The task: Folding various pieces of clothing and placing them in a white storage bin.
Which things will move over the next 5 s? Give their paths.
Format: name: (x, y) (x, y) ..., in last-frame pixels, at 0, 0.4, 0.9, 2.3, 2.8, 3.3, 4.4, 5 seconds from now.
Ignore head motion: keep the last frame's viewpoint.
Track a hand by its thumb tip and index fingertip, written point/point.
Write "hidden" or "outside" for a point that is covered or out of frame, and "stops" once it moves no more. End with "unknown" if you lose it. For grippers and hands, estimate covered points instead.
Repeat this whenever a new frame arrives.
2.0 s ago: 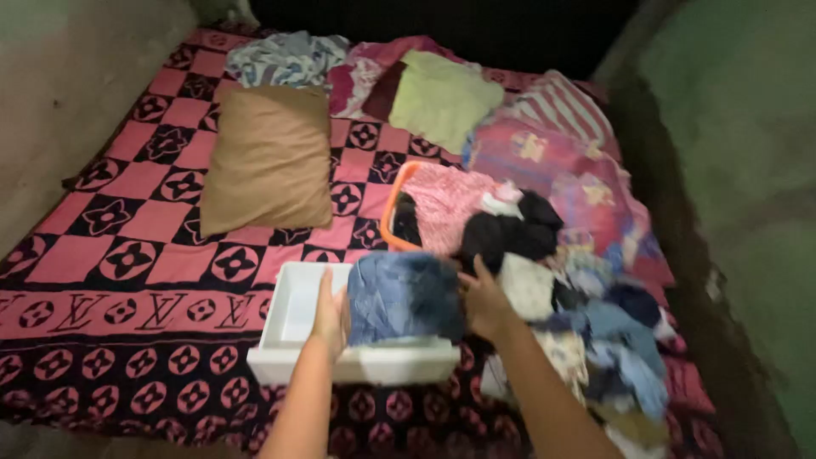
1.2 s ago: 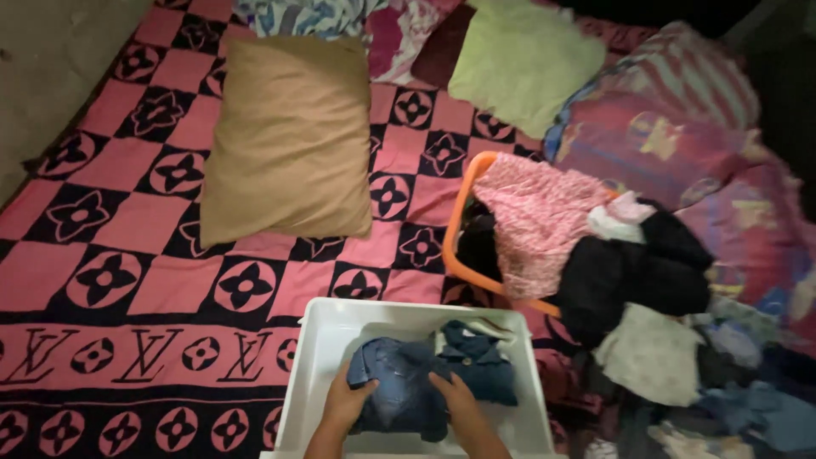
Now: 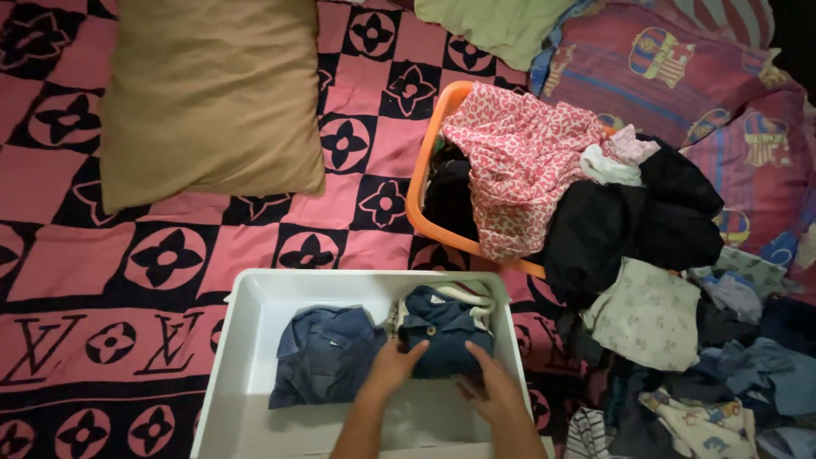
folded blue denim shirt: (325, 356) (325, 356) (395, 401) (433, 325) (436, 312) (448, 300) (450, 343) (480, 381)
folded navy and cream polo shirt: (442, 330) (424, 339) (342, 368) (319, 341) (313, 337) (313, 337) (332, 356) (366, 377)
left hand: (425, 345)/(411, 351) (397, 369)/(396, 345) (341, 369)/(331, 359) (309, 345)/(288, 340) (402, 330)/(379, 314) (423, 336)/(397, 285) (339, 354)/(313, 330) (375, 414)/(370, 416)
right hand: (475, 347)/(471, 355) (450, 368)/(445, 342) (397, 402)/(411, 401) (469, 340)/(473, 321) (462, 333)/(471, 305) (439, 336)/(459, 294) (491, 360)/(498, 333) (391, 409)/(403, 367)

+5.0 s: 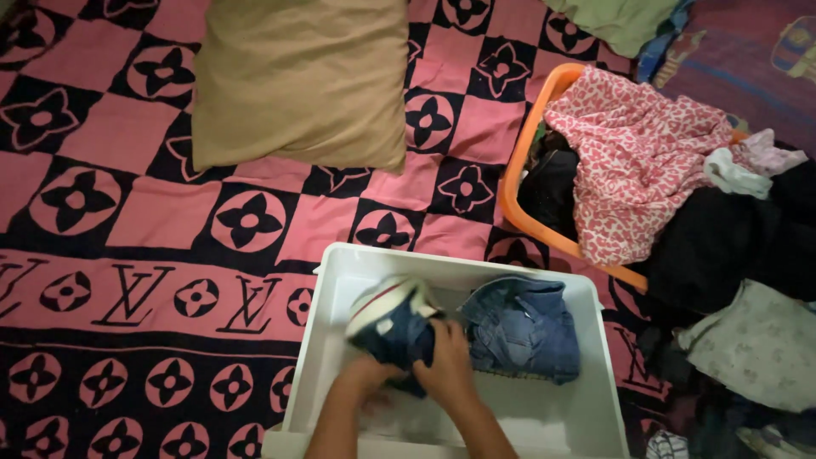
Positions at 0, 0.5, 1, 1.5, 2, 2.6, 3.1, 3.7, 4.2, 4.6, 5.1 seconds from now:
folded navy and cream polo shirt: (395, 329) (390, 323) (407, 320) (405, 320) (414, 352) (414, 352) hidden hidden hidden hidden hidden
left hand: (401, 364)/(396, 367) (383, 346)/(349, 289) (401, 353)/(392, 291) (397, 349)/(403, 298) (451, 343)/(498, 310) outside unknown
right hand: (419, 359)/(432, 321) (396, 352)/(416, 308) (398, 345)/(427, 302) (396, 347)/(426, 295) (469, 372)/(508, 326) outside unknown

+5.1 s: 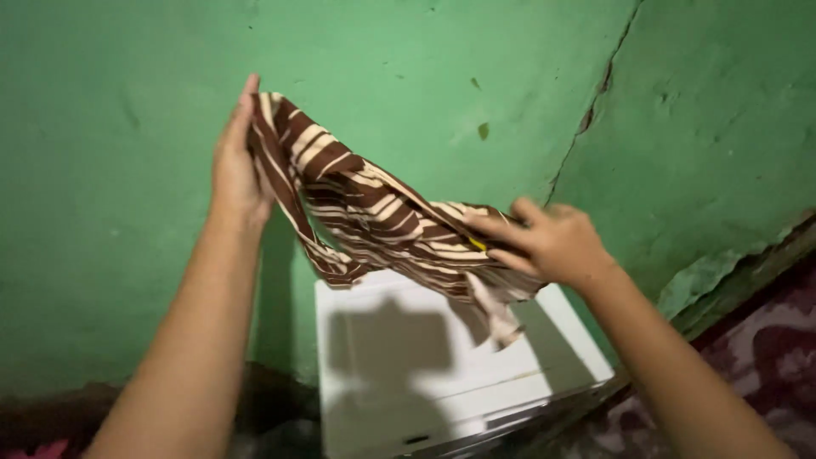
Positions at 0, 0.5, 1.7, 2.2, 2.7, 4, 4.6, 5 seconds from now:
brown and cream striped shirt: (389, 223) (453, 223) (473, 243) (489, 236) (500, 273) (462, 180) (453, 202) (473, 201)
left hand: (244, 95)/(268, 83) (277, 157)/(297, 149) (310, 211)/(343, 217) (351, 187)/(355, 195) (414, 286)/(422, 293) (345, 132)/(337, 149) (338, 126)/(321, 128) (356, 232)/(355, 216)
right hand: (495, 251)/(472, 220) (626, 165)/(621, 177) (589, 166)/(585, 175) (582, 187)/(574, 194) (558, 208)/(557, 218) (620, 131)/(618, 133) (606, 131)/(598, 137) (658, 203)/(659, 208)

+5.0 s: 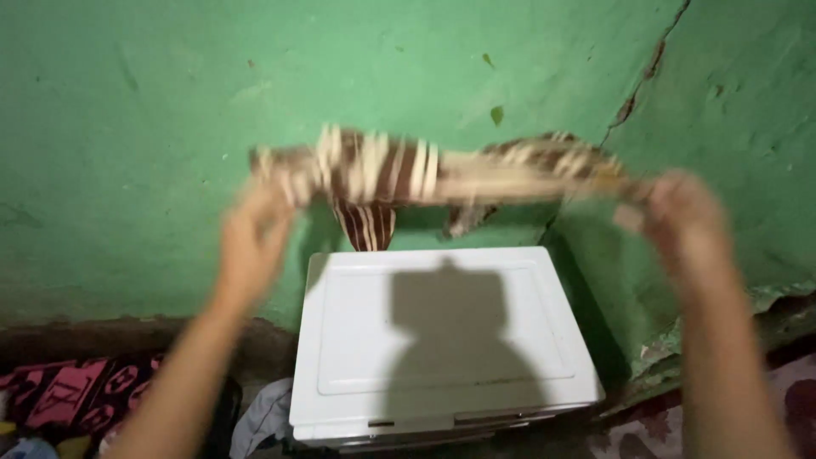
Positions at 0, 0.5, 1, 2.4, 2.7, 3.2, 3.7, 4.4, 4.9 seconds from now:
brown and cream striped shirt: (433, 176) (420, 314) (421, 310) (424, 309) (422, 310) (424, 304) (428, 298) (426, 315) (418, 315)
left hand: (290, 211)/(293, 191) (295, 403)/(302, 393) (299, 386)/(299, 379) (313, 343)/(306, 345) (349, 379)/(338, 341) (341, 363)/(362, 331) (324, 358)/(368, 328) (364, 361)/(376, 327) (369, 366)/(327, 293)
right hand: (655, 186)/(656, 193) (578, 366)/(572, 376) (584, 366)/(581, 376) (556, 335)/(566, 335) (536, 382)/(541, 330) (559, 362)/(536, 319) (580, 340)/(537, 309) (489, 352)/(478, 317) (465, 321)/(459, 274)

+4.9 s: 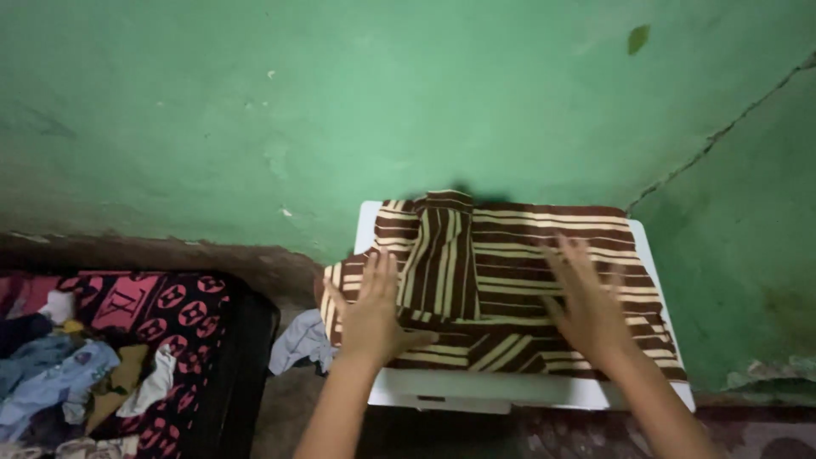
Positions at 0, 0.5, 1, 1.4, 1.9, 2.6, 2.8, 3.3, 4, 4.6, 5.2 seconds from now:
brown and cream striped shirt: (495, 288) (487, 291) (504, 291) (517, 281) (545, 284) (518, 294) (502, 291) (510, 292) (500, 313) (493, 313) (501, 302)
left hand: (434, 341)/(388, 253) (442, 308)/(414, 252) (432, 298)/(391, 244) (421, 304)/(460, 284) (533, 292)/(536, 262) (420, 234)/(393, 205) (415, 205)/(391, 200) (417, 196)/(414, 197) (386, 264)/(392, 266) (451, 232)/(455, 218) (491, 251)/(486, 247)
right hand: (548, 299)/(549, 244) (464, 194)/(457, 191) (555, 122)/(558, 104) (657, 281)/(657, 273) (598, 328)/(590, 281) (628, 237)/(635, 223) (590, 224)/(596, 198) (632, 226)/(632, 226) (667, 296)/(652, 271) (571, 247)/(579, 241) (622, 237)/(609, 221)

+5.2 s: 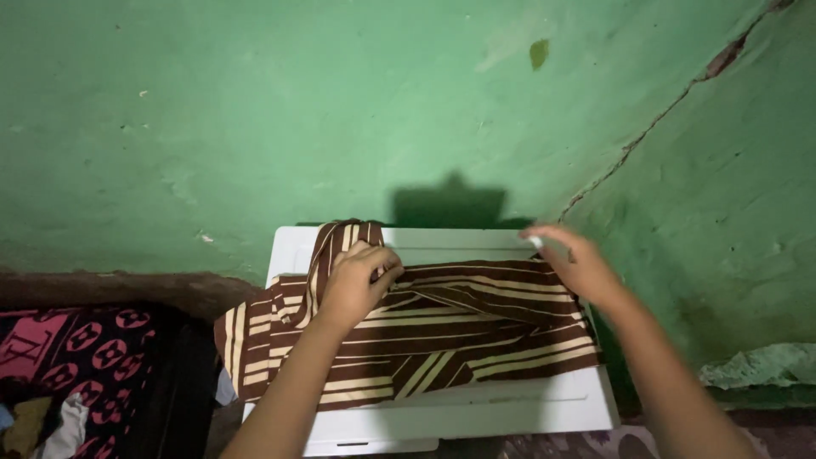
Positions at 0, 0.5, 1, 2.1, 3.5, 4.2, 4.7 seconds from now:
brown and cream striped shirt: (414, 326) (417, 330) (412, 329) (411, 333) (391, 327) (380, 357) (391, 340)
left hand: (400, 274)/(395, 269) (400, 272)/(395, 268) (398, 275)/(398, 264) (410, 312)/(411, 293) (298, 321)/(290, 324) (306, 354)/(312, 337) (278, 306)/(280, 295)
right hand: (540, 250)/(526, 234) (567, 260)/(553, 254) (566, 248)/(575, 264) (528, 306)/(508, 276) (416, 268)/(432, 232) (441, 438)/(443, 413) (515, 310)/(505, 286)

